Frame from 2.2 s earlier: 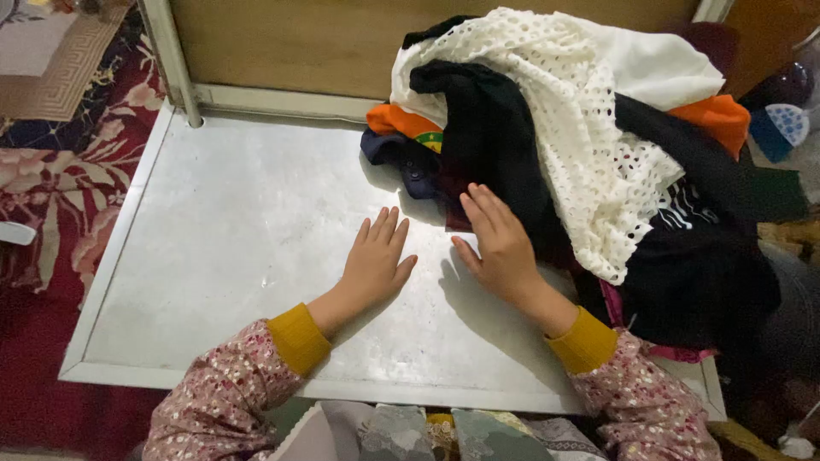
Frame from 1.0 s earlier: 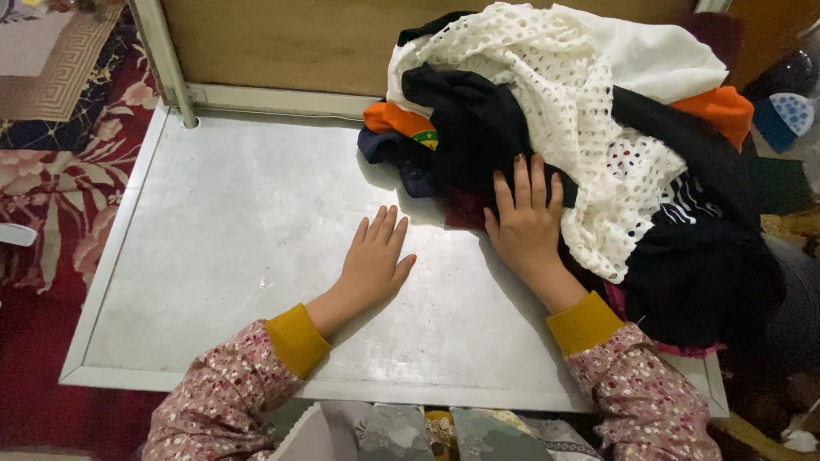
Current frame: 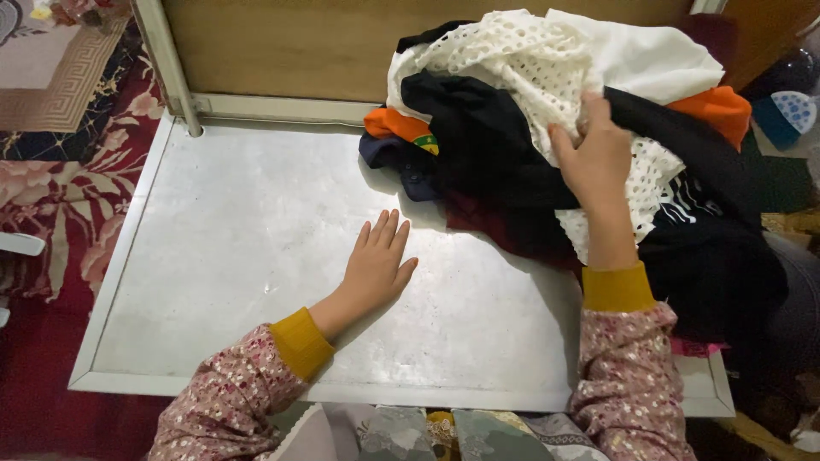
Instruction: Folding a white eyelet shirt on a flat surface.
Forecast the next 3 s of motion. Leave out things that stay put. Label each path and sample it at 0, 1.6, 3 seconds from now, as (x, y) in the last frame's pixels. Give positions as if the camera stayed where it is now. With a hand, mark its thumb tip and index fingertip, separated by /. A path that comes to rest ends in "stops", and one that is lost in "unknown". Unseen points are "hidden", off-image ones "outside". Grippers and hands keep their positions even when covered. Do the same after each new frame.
white eyelet shirt: (564, 115) (647, 293) (497, 290)
left hand: (416, 258)/(407, 225) (396, 263)/(413, 218) (426, 257)/(425, 239)
right hand: (552, 127)/(584, 95) outside/(794, 101) (456, 181)/(455, 178)

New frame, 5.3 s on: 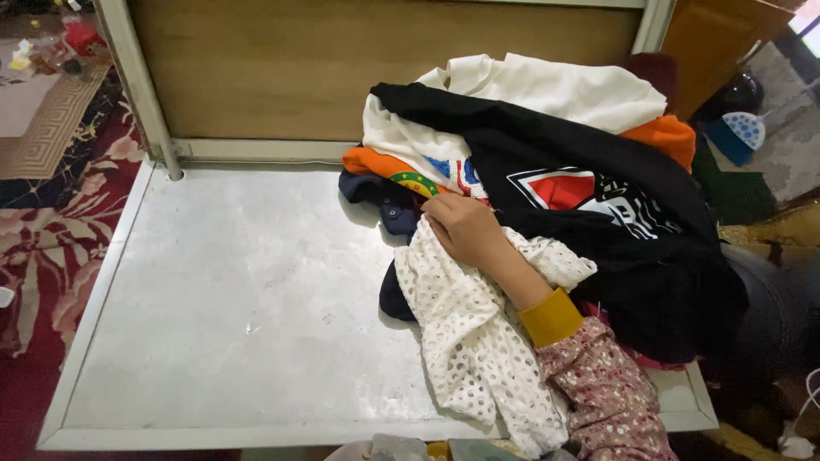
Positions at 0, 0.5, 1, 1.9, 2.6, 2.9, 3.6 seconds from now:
white eyelet shirt: (477, 323) (474, 322) (483, 297) (429, 260) (433, 247) (435, 245) (446, 235)
right hand: (429, 219)/(428, 214) (438, 214)/(437, 211) (561, 198)/(554, 189) (652, 252)/(669, 224) (516, 185)/(523, 156) (516, 209)/(518, 186) (498, 215)/(500, 200)

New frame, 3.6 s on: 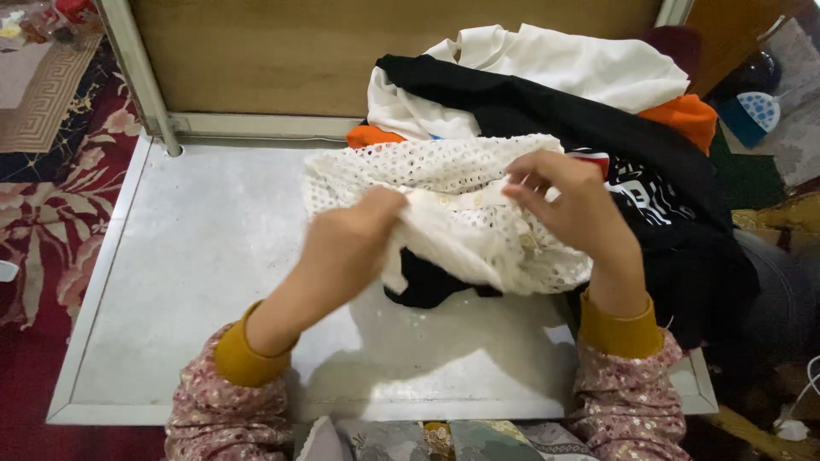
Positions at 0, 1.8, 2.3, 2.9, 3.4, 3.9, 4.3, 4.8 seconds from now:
white eyelet shirt: (451, 211) (241, 312) (215, 314) (281, 255) (331, 248) (341, 266) (361, 263) (383, 279)
right hand: (506, 191)/(509, 176) (453, 267)/(428, 186) (473, 183)/(470, 170) (631, 173)/(623, 112) (421, 279)/(450, 267) (422, 267)/(455, 258) (430, 239)/(427, 225) (470, 204)/(472, 194)

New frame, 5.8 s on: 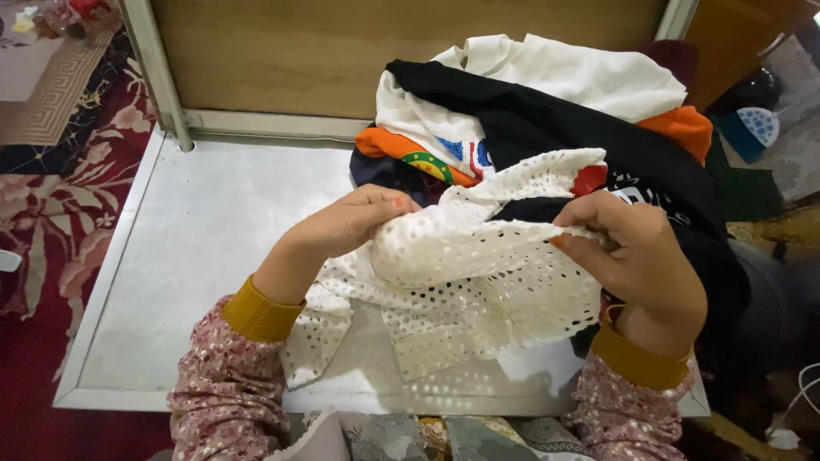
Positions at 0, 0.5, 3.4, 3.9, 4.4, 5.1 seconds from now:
white eyelet shirt: (448, 275) (433, 252) (409, 328) (404, 312) (409, 313) (410, 311)
left hand: (409, 204)/(405, 229) (313, 145)/(320, 137) (121, 175)/(124, 159) (292, 181)/(298, 159) (308, 213)/(309, 215) (317, 225)/(322, 222)
right hand: (559, 241)/(561, 228) (553, 292)/(550, 222) (697, 198)/(704, 200) (535, 196)/(551, 181) (527, 208)/(533, 197) (526, 213)/(531, 196)

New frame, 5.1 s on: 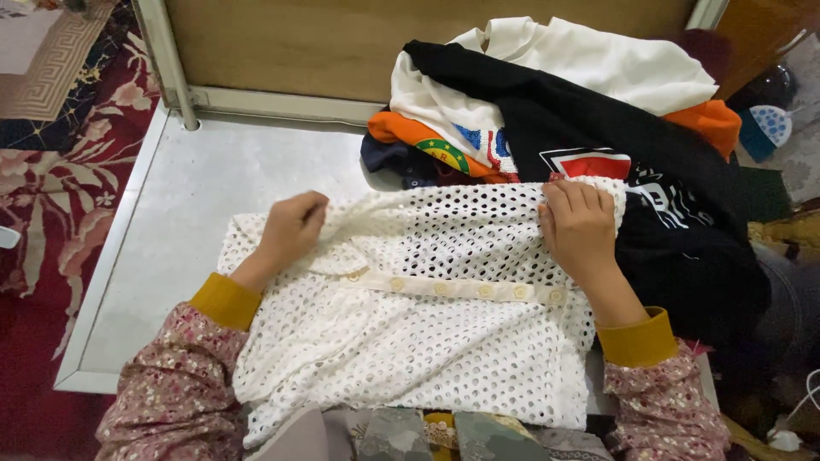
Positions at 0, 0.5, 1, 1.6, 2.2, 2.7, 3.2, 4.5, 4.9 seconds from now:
white eyelet shirt: (416, 301) (417, 302) (419, 302) (414, 299) (419, 303) (409, 286) (441, 216) (432, 222) (431, 220)
left hand: (323, 210)/(328, 208) (309, 211)/(319, 204) (307, 208)/(312, 200) (216, 211)/(177, 232) (289, 220)/(284, 227) (101, 87)/(94, 76) unknown
right hand: (539, 205)/(545, 187) (538, 204)/(543, 188) (539, 204)/(543, 188) (555, 197)/(568, 183) (566, 198)/(587, 185) (609, 187)/(632, 164) (602, 77)/(617, 55) (491, 166)/(504, 116) (575, 130)/(584, 90)

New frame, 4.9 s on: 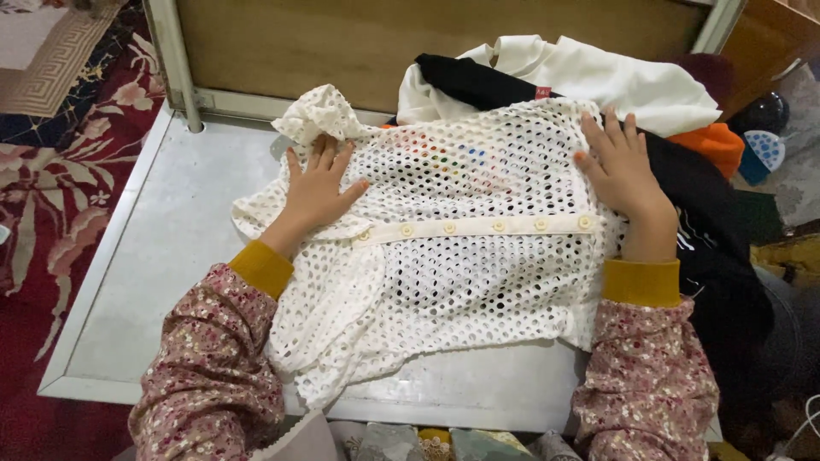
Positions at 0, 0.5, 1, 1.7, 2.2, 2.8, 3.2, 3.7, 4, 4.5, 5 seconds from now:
right hand: (575, 154)/(583, 115) (521, 162)/(542, 98) (493, 195)/(498, 145) (565, 160)/(599, 115) (475, 199)/(482, 140) (493, 190)/(505, 144) (553, 171)/(580, 123) (494, 183)/(506, 123) (477, 203)/(479, 156) (512, 187)/(523, 136) (567, 157)/(593, 119)

